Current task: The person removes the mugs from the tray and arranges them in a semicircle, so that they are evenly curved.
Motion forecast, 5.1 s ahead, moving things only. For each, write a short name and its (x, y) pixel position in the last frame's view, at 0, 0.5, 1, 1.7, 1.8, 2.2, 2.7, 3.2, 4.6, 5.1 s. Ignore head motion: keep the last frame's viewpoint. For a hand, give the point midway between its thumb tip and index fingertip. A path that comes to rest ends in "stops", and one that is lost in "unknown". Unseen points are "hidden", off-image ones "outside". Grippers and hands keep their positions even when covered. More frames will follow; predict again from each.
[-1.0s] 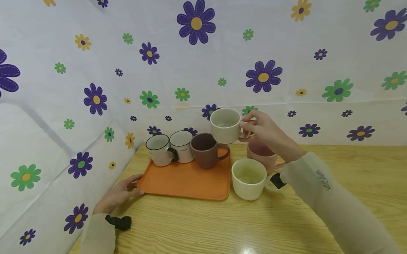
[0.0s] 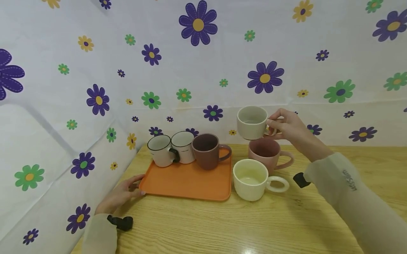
small off-white mug: (252, 123) (260, 124) (266, 125) (276, 124) (278, 124) (284, 130) (283, 143) (286, 147) (284, 146) (281, 148)
right hand: (265, 121) (274, 123) (281, 124) (291, 125) (293, 125) (299, 130) (297, 142) (297, 151) (294, 146) (296, 140)

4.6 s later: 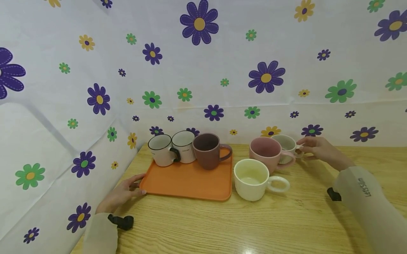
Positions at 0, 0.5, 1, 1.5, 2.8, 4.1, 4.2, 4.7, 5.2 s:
right hand: (295, 146) (297, 140) (285, 131) (257, 134) (209, 129) (215, 134) (216, 135) (218, 143) (217, 146)

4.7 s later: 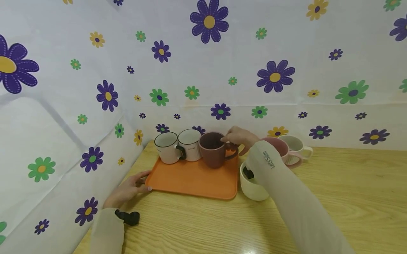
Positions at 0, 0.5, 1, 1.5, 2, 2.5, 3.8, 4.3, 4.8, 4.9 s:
dark mauve mug: (212, 150) (212, 149) (212, 147) (224, 126) (237, 119) (254, 117) (303, 123) (318, 128) (328, 139) (329, 142)
right hand: (224, 142) (223, 145) (221, 142) (233, 124) (244, 117) (262, 115) (309, 120) (328, 126) (340, 137) (342, 139)

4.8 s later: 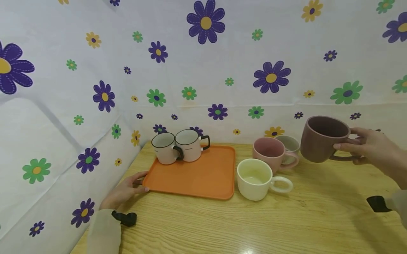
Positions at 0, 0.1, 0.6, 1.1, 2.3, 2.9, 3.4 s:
dark mauve mug: (323, 139) (324, 142) (325, 153) (325, 158) (318, 152) (316, 152) (322, 152)
right hand: (335, 137) (337, 139) (335, 151) (331, 157) (324, 153) (323, 152) (330, 152)

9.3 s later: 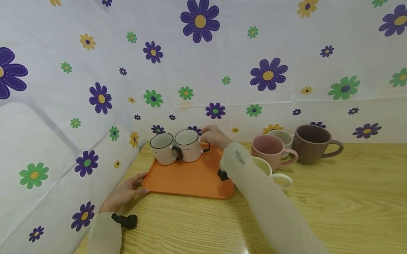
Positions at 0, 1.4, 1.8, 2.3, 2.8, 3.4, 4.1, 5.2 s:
white mug with black rim and squared handle: (188, 145) (190, 137) (195, 135) (199, 136) (213, 136) (237, 138) (263, 145) (327, 156)
right hand: (202, 136) (202, 133) (208, 131) (214, 133) (229, 131) (253, 135) (282, 144) (347, 159)

